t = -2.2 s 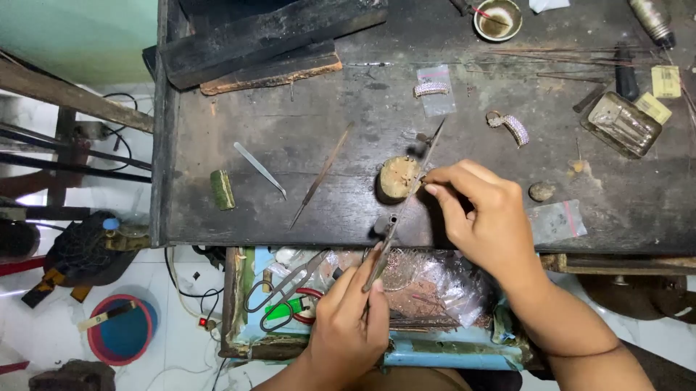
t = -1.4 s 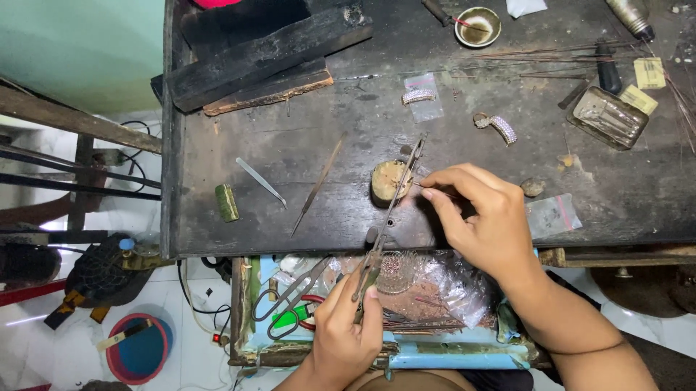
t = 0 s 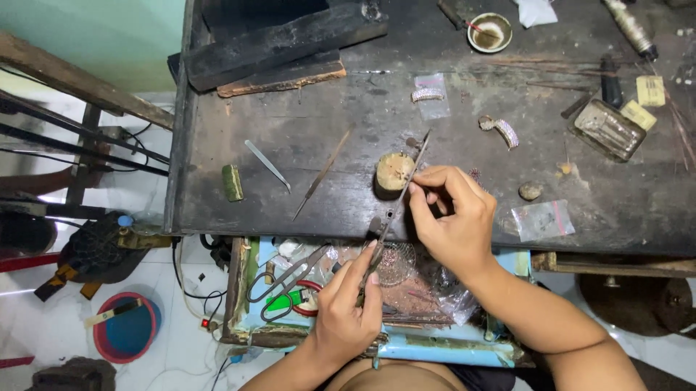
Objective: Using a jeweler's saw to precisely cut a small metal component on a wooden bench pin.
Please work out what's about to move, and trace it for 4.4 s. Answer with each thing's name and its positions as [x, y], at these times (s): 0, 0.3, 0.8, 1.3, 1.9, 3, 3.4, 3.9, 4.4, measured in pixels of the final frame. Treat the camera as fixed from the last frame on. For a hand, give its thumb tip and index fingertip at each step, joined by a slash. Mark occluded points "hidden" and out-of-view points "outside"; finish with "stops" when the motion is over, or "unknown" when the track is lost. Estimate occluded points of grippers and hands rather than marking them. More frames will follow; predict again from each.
jeweler's saw: [396, 206] [384, 213] [358, 193] [414, 204] [409, 200] [400, 187] [408, 177] [415, 173] [419, 166]
small metal jewelry component: [410, 179] [404, 187] [402, 222] [414, 160] [409, 157] [415, 169] stops
left hand: [372, 276]/[373, 244] [366, 276]/[366, 250] [351, 275]/[355, 277] [370, 278]/[375, 244] [369, 279]/[378, 237] [361, 273]/[368, 237] [372, 250]/[377, 216] [378, 247]/[385, 211] [381, 243]/[387, 206]
right hand: [417, 183]/[418, 188] [413, 191]/[412, 193] [407, 225]/[404, 223] [425, 160]/[419, 162] [426, 159]/[418, 161] [426, 173]/[423, 171] [423, 174]/[420, 173] stops

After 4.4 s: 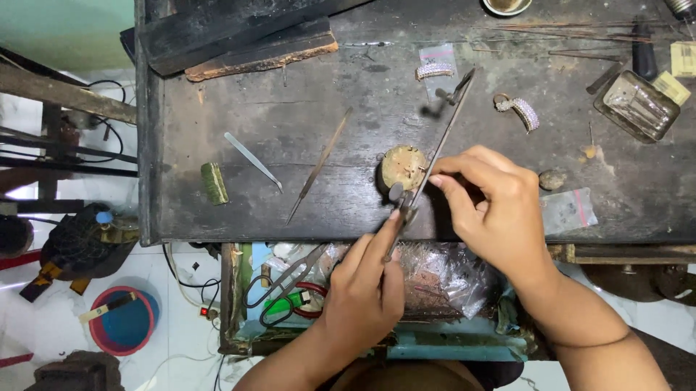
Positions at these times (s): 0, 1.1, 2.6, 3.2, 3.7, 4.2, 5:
jeweler's saw: [432, 166] [407, 210] [431, 166] [422, 183] [412, 200] [412, 207] [407, 213]
left hand: [389, 256]/[396, 214] [381, 298]/[382, 255] [389, 254]/[395, 215] [389, 271]/[388, 229] [384, 287]/[384, 246] [380, 294]/[383, 251] [382, 296]/[383, 256]

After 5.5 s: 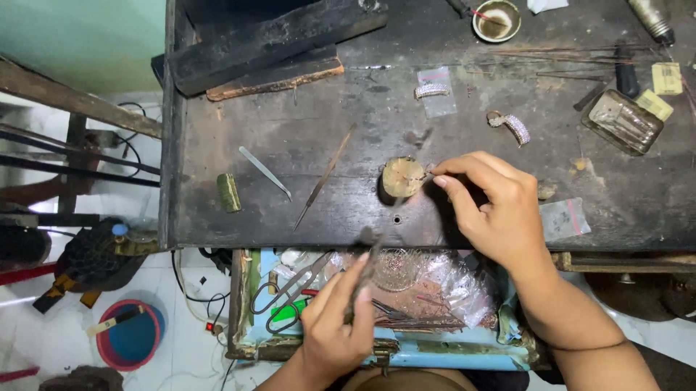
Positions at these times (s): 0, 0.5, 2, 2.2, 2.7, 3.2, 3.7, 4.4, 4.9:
jeweler's saw: [387, 220] [370, 205] [409, 219] [418, 220] [416, 213] [406, 215] [413, 186] [421, 187] [415, 197]
small metal jewelry component: [431, 174] [431, 167] [432, 166] [421, 166] [420, 165] [426, 167] [424, 178] stops
left hand: [364, 290]/[367, 261] [354, 273]/[352, 248] [374, 301]/[373, 267] [379, 301]/[381, 261] [378, 296]/[386, 250] [371, 299]/[381, 259] [386, 264]/[388, 228] [388, 267]/[393, 228] [389, 279]/[391, 239]

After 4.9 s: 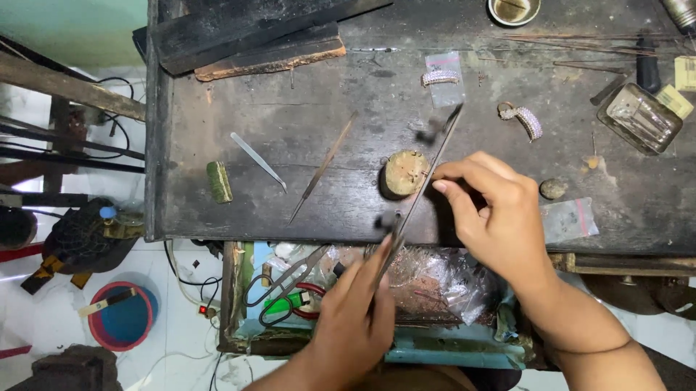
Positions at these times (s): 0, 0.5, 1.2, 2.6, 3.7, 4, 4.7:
jeweler's saw: [419, 198] [408, 215] [418, 196] [429, 176] [432, 168] [413, 202] [431, 174]
left hand: [387, 283]/[391, 242] [378, 300]/[380, 258] [380, 285]/[385, 244] [392, 259]/[396, 219] [394, 257]/[398, 218] [383, 283]/[390, 245] [389, 264]/[395, 225]

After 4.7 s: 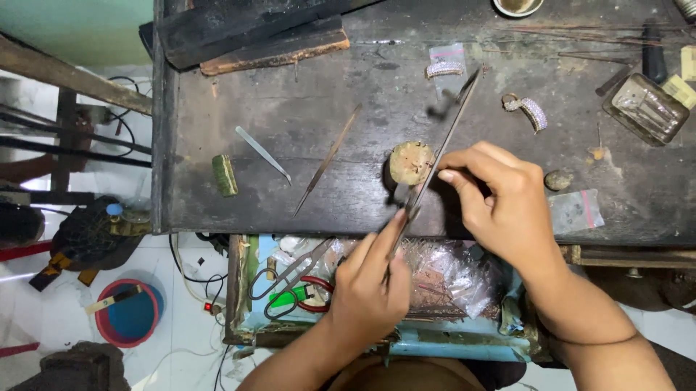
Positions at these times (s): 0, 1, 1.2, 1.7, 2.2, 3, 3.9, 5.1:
jeweler's saw: [436, 163] [418, 193] [436, 163] [436, 165] [418, 191] [411, 206] [374, 194] [340, 180]
small metal jewelry component: [435, 169] [434, 170] [436, 169] [436, 169] [435, 170] [434, 169] [441, 154] [399, 251]
left hand: [395, 253]/[400, 214] [386, 282]/[390, 239] [391, 247]/[401, 207] [391, 254]/[400, 213] [387, 275]/[392, 234] [384, 282]/[387, 246] [354, 260]/[354, 233] [341, 254]/[340, 225]
right hand: [446, 169]/[440, 171] [445, 169]/[439, 172] [447, 167]/[441, 170] [448, 169]/[440, 173] [446, 170]/[440, 173] [445, 170]/[440, 171] [458, 155]/[447, 151] [407, 259]/[408, 255]

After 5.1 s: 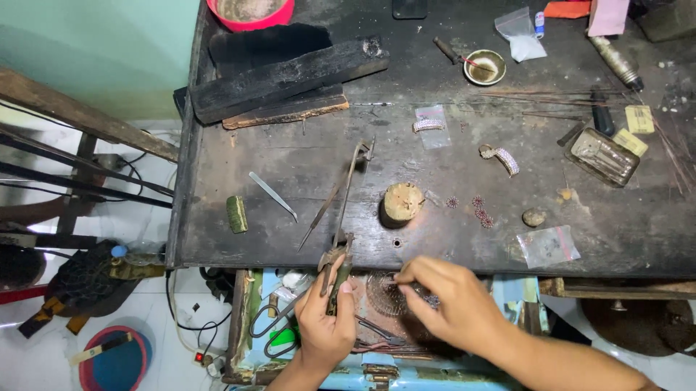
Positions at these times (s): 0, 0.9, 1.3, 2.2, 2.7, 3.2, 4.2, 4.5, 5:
jeweler's saw: [341, 217] [382, 235] [399, 239] [412, 234] [413, 235] [408, 209] [406, 232] [419, 203] [413, 219]
small metal jewelry component: [395, 281] [422, 191] [419, 190] [416, 188] [418, 189] [423, 205] stops
left hand: [342, 285]/[341, 257] [364, 313]/[363, 276] [376, 313]/[379, 277] [374, 315]/[386, 272] [378, 311]/[384, 272] [382, 280]/[394, 259] [384, 304]/[389, 270] [392, 276]/[395, 242] [386, 292]/[388, 258]
right hand: [402, 289]/[403, 285] [437, 194]/[430, 192] [429, 193]/[426, 190] [431, 192]/[431, 192] [434, 192]/[434, 194] [433, 208]/[429, 203] [433, 207]/[426, 207] stops

